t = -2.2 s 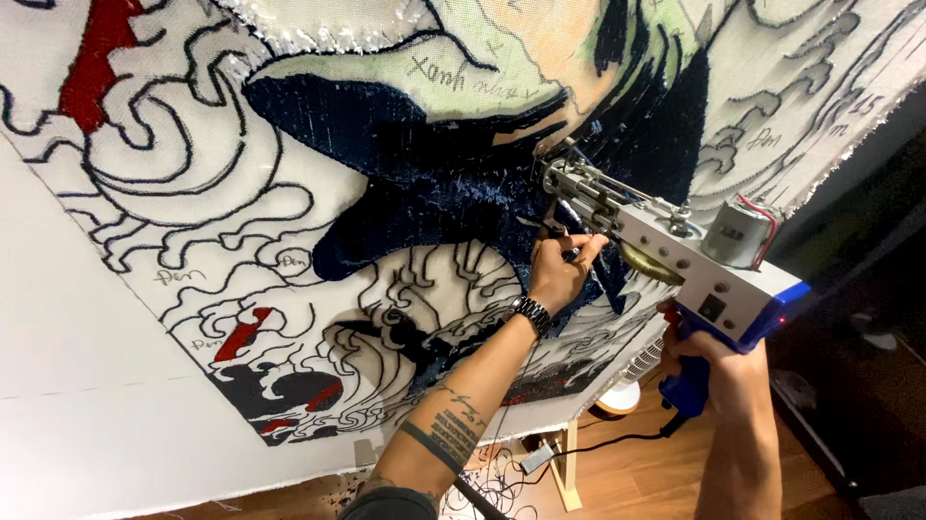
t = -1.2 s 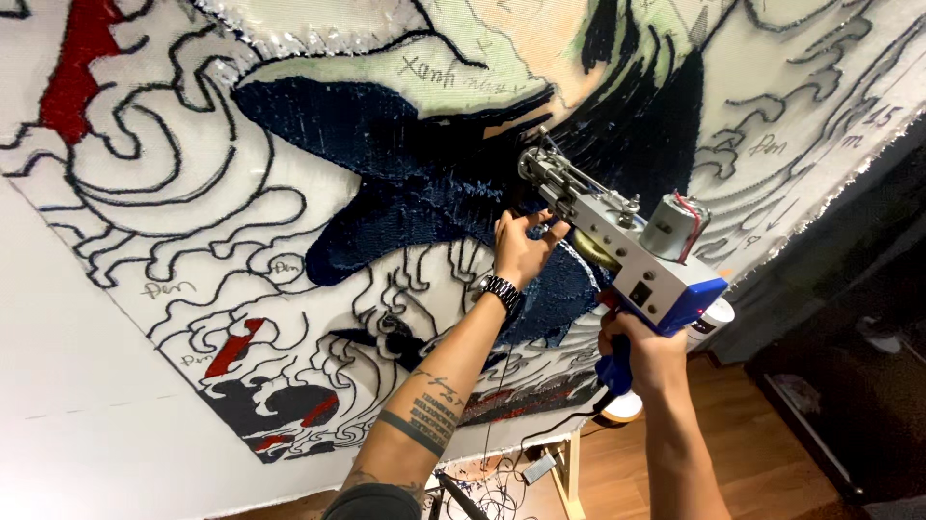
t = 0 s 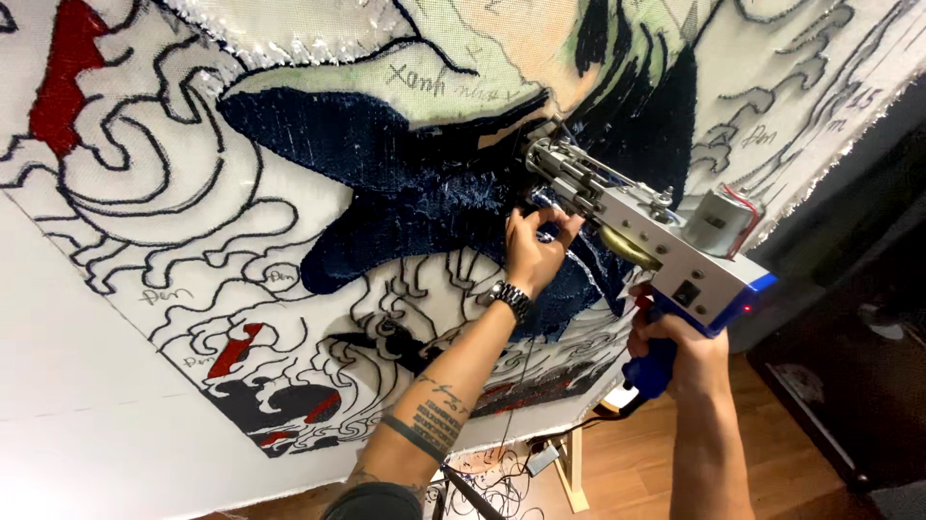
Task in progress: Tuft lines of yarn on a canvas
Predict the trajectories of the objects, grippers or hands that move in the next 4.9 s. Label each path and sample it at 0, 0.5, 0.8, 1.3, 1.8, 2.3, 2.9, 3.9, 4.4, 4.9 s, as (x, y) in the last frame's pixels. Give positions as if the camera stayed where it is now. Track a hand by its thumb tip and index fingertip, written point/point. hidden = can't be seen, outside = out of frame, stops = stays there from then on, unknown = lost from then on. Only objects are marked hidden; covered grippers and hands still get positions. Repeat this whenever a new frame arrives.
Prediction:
white and blue tufting gun: (666, 257) (710, 286) (724, 288) (689, 295) (714, 303) (711, 301) (674, 275) (658, 259) (621, 248) (628, 246)
left hand: (581, 226)/(568, 226) (604, 232)/(599, 217) (612, 235)/(605, 223) (591, 244)/(569, 239) (608, 246)/(605, 232) (605, 282)/(599, 272) (579, 287)/(577, 282) (578, 289)/(576, 273) (557, 255)/(539, 234) (561, 247)/(542, 223)
right hand: (643, 330)/(639, 290) (701, 382)/(689, 344) (714, 393)/(695, 348) (677, 391)/(678, 342) (695, 412)/(691, 364) (711, 414)/(699, 366) (676, 373)/(671, 333) (651, 349)/(656, 318) (606, 328)/(611, 338) (612, 320)/(623, 325)

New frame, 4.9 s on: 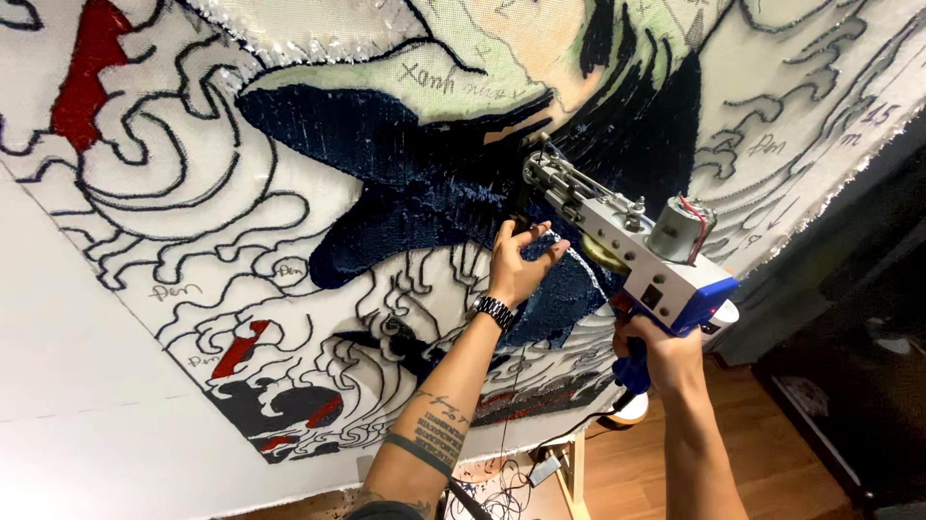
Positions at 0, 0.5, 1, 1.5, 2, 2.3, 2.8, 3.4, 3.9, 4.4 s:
white and blue tufting gun: (634, 251) (635, 245) (651, 248) (689, 281) (719, 293) (712, 289) (688, 270) (632, 249) (643, 246) (652, 236)
left hand: (566, 252)/(548, 228) (572, 247)/(551, 218) (579, 232)/(561, 214) (598, 259)/(595, 254) (616, 269)/(614, 269) (605, 275)/(606, 276) (598, 269)/(602, 277) (569, 239)/(560, 229) (578, 237)/(557, 223) (589, 229)/(566, 212)
right hand: (618, 324)/(629, 328) (615, 321)/(626, 325) (624, 324)/(633, 316) (668, 374)/(673, 361) (712, 394)/(715, 347) (703, 388)/(693, 348) (688, 363)/(684, 335) (617, 323)/(625, 329) (630, 321)/(639, 318) (634, 311)/(643, 286)

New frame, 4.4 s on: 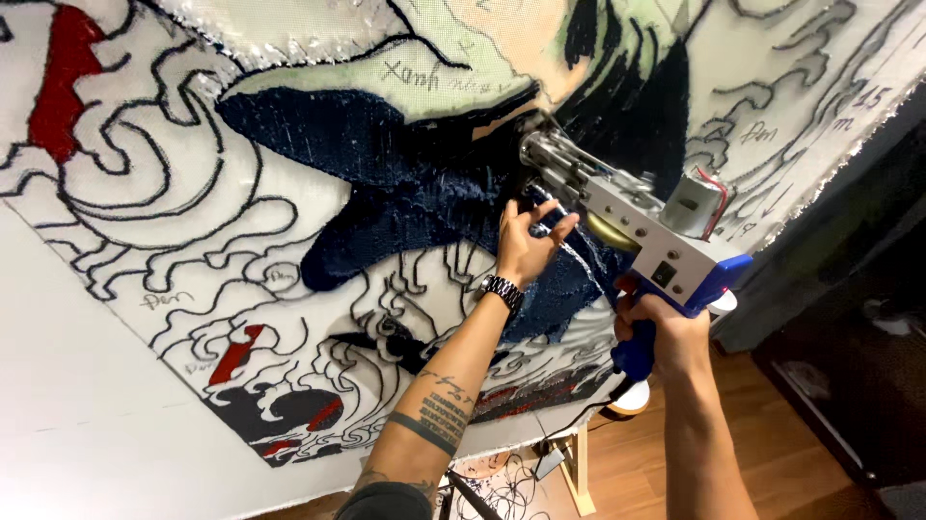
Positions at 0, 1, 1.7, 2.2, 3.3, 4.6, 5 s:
white and blue tufting gun: (639, 231) (696, 272) (696, 266) (678, 246) (633, 242) (673, 256) (736, 288)
left hand: (578, 226)/(555, 209) (604, 245)/(602, 252) (601, 260)/(595, 263) (597, 253)/(591, 252) (572, 231)/(552, 216) (593, 234)/(586, 228) (633, 250)/(629, 253)
right hand: (624, 307)/(632, 282) (701, 375)/(682, 330) (701, 359)/(699, 312) (679, 331)/(685, 306) (615, 308)/(630, 321) (663, 345)/(650, 308) (732, 389)/(704, 342)

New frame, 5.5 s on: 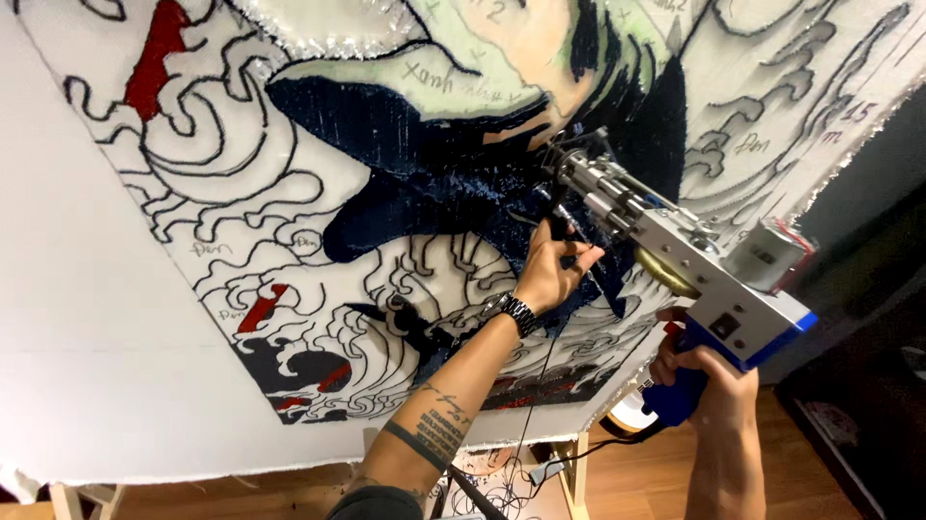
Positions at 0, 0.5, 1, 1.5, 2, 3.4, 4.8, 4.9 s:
white and blue tufting gun: (692, 263) (663, 248) (657, 244) (658, 246) (654, 235) (657, 229) (647, 228) (645, 227)
left hand: (601, 251)/(593, 262) (590, 251)/(582, 250) (590, 242)/(590, 252) (588, 241)/(588, 250) (589, 238)/(588, 245) (584, 240)/(586, 245) (578, 233)/(583, 238) (576, 231)/(579, 238)
right hand: (680, 356)/(660, 320) (641, 325)/(648, 290) (646, 320)/(640, 297) (640, 319)/(637, 292) (646, 311)/(640, 280) (653, 307)/(658, 276) (652, 305)/(658, 283) (660, 305)/(671, 289)

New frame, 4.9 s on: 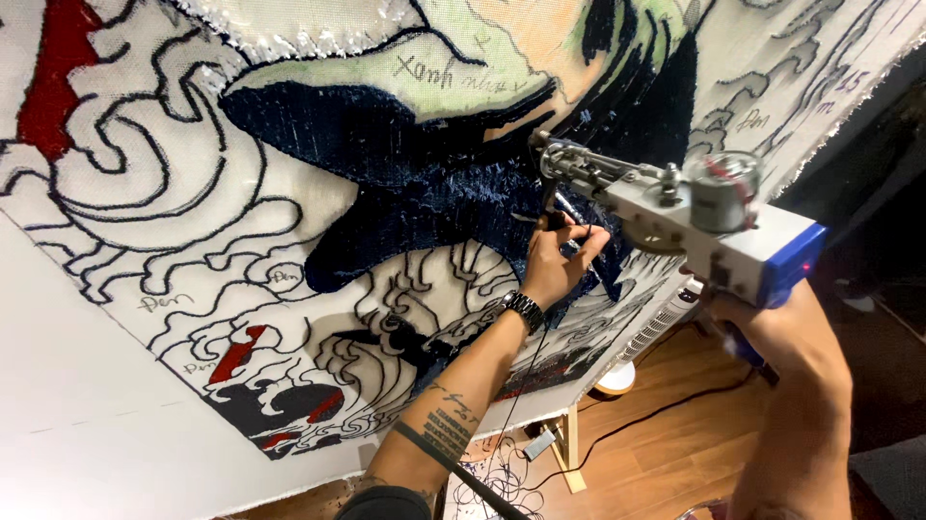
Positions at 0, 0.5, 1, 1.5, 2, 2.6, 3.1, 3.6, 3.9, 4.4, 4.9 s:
white and blue tufting gun: (680, 225) (663, 201) (622, 218) (644, 224) (646, 221) (658, 214) (660, 230) (688, 306) (698, 326) (692, 349) (694, 329)
left hand: (603, 235)/(601, 239) (560, 234)/(559, 237) (553, 236)/(547, 233) (555, 235)/(548, 238) (576, 237)/(557, 243) (583, 230)/(559, 219) (585, 230)/(578, 220) (598, 271)/(584, 272) (611, 285)/(588, 259) (569, 301)/(581, 298) (570, 301)/(563, 300)
right hand: (708, 309)/(716, 290) (669, 277)/(669, 259) (660, 288)/(660, 284) (634, 297)/(637, 278) (635, 296)/(647, 294) (639, 291)/(648, 296) (636, 295)/(647, 295) (682, 372)/(677, 357) (689, 400)/(697, 378) (694, 434)/(701, 422) (695, 409)/(681, 388)

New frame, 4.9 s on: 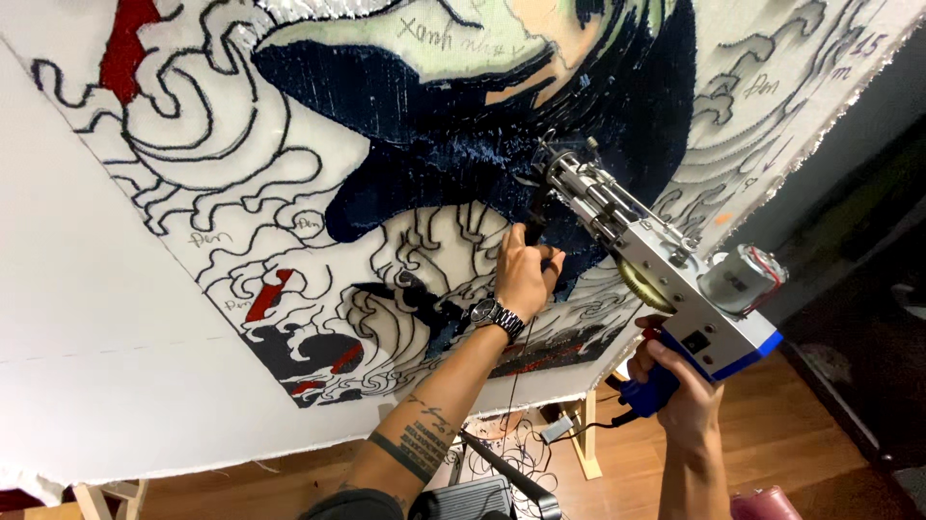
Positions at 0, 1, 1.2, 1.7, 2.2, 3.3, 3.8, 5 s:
white and blue tufting gun: (668, 277) (657, 214) (654, 212) (653, 201) (624, 185) (620, 171) (629, 180) (675, 214)
left hand: (560, 254)/(556, 255) (570, 222)/(565, 220) (569, 222)/(563, 222) (570, 219)/(564, 220) (564, 201)/(551, 192) (571, 182)/(540, 154) (575, 170)/(565, 165) (586, 221)/(581, 224)
right hand: (656, 343)/(647, 326) (631, 268)/(636, 251) (629, 266)/(632, 250) (627, 262)/(632, 249) (604, 242)/(609, 241) (600, 232)/(604, 236) (597, 235)/(611, 240) (659, 290)/(673, 256)

